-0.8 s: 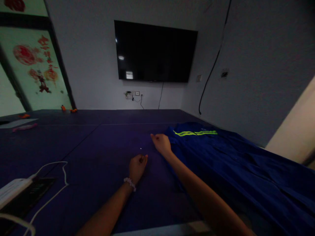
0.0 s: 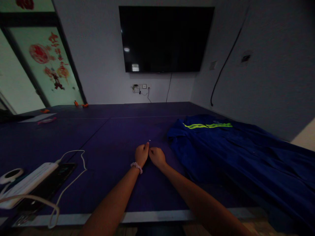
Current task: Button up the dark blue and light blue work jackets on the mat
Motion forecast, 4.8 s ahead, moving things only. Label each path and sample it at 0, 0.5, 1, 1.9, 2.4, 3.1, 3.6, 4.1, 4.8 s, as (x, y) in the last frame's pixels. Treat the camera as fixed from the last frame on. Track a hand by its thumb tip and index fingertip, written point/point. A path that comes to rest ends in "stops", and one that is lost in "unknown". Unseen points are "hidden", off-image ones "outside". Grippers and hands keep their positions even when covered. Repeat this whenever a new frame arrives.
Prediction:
dark blue work jacket: (239, 159) (239, 159) (239, 159) (239, 159) (239, 159) (239, 159) (234, 154) (230, 155) (164, 153)
left hand: (149, 142)/(148, 152) (148, 143)/(148, 153) (149, 143)/(148, 152) (149, 143)/(148, 152) (149, 143)/(149, 152) (149, 143)/(149, 153) (170, 155)/(171, 145) (180, 138)/(177, 135) (112, 121)/(112, 118)
right hand: (149, 150)/(149, 156) (149, 151)/(149, 156) (149, 151)/(148, 156) (149, 151)/(148, 156) (150, 151)/(149, 156) (171, 139)/(173, 135) (216, 160)/(218, 155) (210, 136)/(211, 139) (118, 140)/(120, 144)

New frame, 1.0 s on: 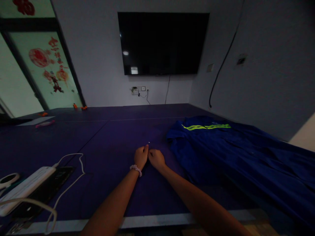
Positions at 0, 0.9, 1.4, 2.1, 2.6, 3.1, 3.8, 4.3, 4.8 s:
dark blue work jacket: (236, 161) (236, 161) (236, 161) (236, 161) (233, 155) (229, 156) (164, 155) (151, 157) (151, 163)
left hand: (148, 145)/(147, 155) (148, 145)/(148, 155) (148, 145)/(148, 155) (148, 145)/(148, 155) (170, 157)/(170, 147) (179, 140)/(176, 136) (111, 123)/(111, 120) (100, 134)/(98, 133) (145, 129)/(145, 129)
right hand: (148, 153)/(148, 158) (148, 153)/(148, 158) (149, 153)/(148, 158) (170, 140)/(172, 136) (216, 161)/(217, 157) (209, 137)/(209, 141) (117, 143)/(119, 146) (130, 162)/(125, 154) (228, 170)/(224, 164)

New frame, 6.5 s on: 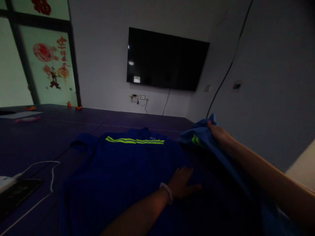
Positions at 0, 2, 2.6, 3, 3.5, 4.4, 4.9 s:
light blue work jacket: hidden (135, 175) (137, 199) hidden (140, 185) (140, 168) (140, 171)
left hand: (201, 185)/(196, 169) (108, 133)/(101, 138) (94, 157)/(91, 155) (88, 168)/(79, 166) (140, 145)/(140, 146) (136, 143)/(138, 143) (136, 143)/(138, 143)

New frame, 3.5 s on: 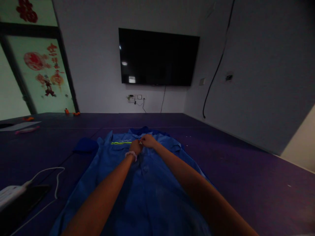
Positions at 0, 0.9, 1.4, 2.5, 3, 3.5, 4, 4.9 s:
light blue work jacket: (143, 180) (140, 169) (140, 172) stops

